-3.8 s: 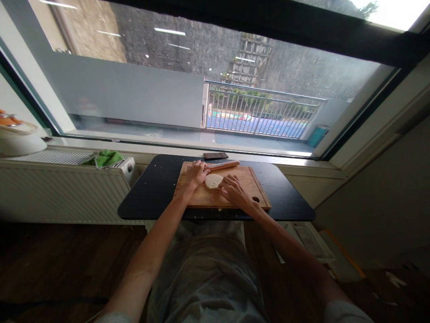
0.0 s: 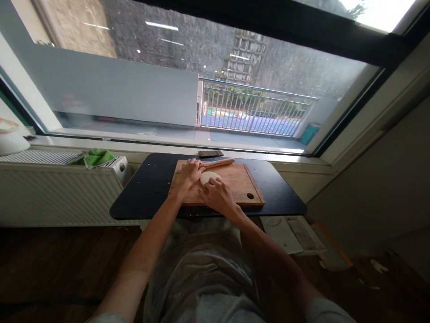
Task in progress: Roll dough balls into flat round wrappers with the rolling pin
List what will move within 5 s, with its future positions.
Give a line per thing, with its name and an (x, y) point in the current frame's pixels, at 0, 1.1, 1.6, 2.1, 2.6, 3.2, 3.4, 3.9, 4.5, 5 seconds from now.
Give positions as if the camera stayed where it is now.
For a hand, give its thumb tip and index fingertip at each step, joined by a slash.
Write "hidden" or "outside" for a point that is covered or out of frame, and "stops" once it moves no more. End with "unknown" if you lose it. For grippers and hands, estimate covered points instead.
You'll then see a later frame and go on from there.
wooden rolling pin with red and white label: (211, 165) (211, 165) (212, 165) (211, 164) (211, 164) (211, 165) (211, 165) (211, 167) (213, 171) (211, 179)
left hand: (204, 167)/(202, 167) (204, 167)/(202, 167) (204, 168)/(202, 167) (204, 167)/(202, 167) (204, 167)/(202, 168) (204, 167)/(202, 168) (204, 167)/(202, 168) (204, 167)/(202, 167) (201, 161)/(199, 168) (197, 173)/(195, 175)
right hand: (199, 190)/(204, 190) (219, 183)/(207, 182) (217, 186)/(206, 187) (218, 187)/(205, 185) (209, 190)/(205, 188) (210, 190)/(205, 188) (207, 191)/(204, 189) (224, 164)/(217, 162) (226, 164)/(227, 170) (224, 173)/(225, 177)

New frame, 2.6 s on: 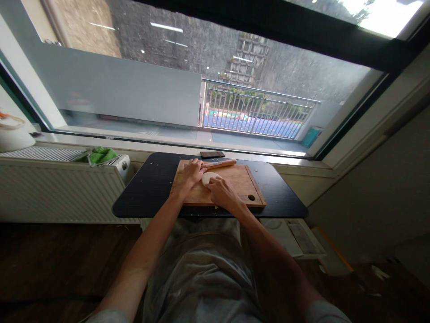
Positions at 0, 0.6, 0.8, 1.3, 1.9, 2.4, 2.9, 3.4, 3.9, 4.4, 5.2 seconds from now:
wooden rolling pin with red and white label: (213, 165) (212, 165) (213, 165) (212, 167) (214, 172) (212, 180) (211, 186) (212, 181) (213, 181) (211, 187) (212, 182)
left hand: (206, 168)/(203, 168) (206, 168)/(204, 168) (206, 167)/(204, 168) (206, 167)/(204, 167) (203, 162)/(200, 168) (199, 173)/(197, 175) (195, 174)/(193, 179) (196, 168)/(194, 167) (200, 167)/(197, 166) (197, 176)/(197, 169) (197, 172)/(198, 163)
right hand: (211, 190)/(206, 189) (211, 190)/(206, 189) (209, 191)/(205, 189) (226, 165)/(219, 163) (228, 165)/(229, 171) (226, 174)/(227, 178) (226, 178)/(226, 180) (228, 172)/(225, 169) (226, 172)/(225, 166) (226, 180)/(225, 170) (226, 175)/(225, 166)

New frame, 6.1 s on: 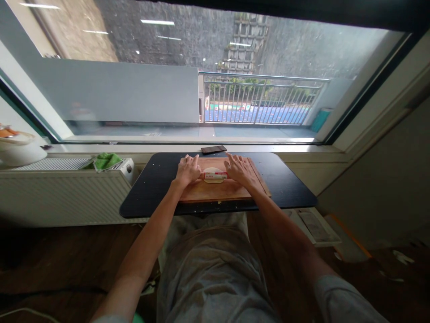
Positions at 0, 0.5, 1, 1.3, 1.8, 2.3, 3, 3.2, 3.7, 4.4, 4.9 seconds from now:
left hand: (198, 165)/(196, 155) (197, 168)/(198, 160) (197, 164)/(197, 157) (197, 167)/(198, 159) (198, 165)/(198, 160) (198, 164)/(197, 161) (198, 165)/(197, 161) (201, 167)/(197, 162) (200, 170)/(199, 167) (204, 163)/(203, 159) (206, 166)/(204, 160)
right hand: (227, 162)/(227, 153) (228, 169)/(225, 160) (227, 160)/(226, 154) (228, 164)/(227, 158) (228, 164)/(228, 158) (224, 157)/(223, 154) (224, 152)/(223, 154) (225, 152)/(223, 154) (224, 154)/(223, 157) (231, 169)/(229, 170) (230, 170)/(231, 171)

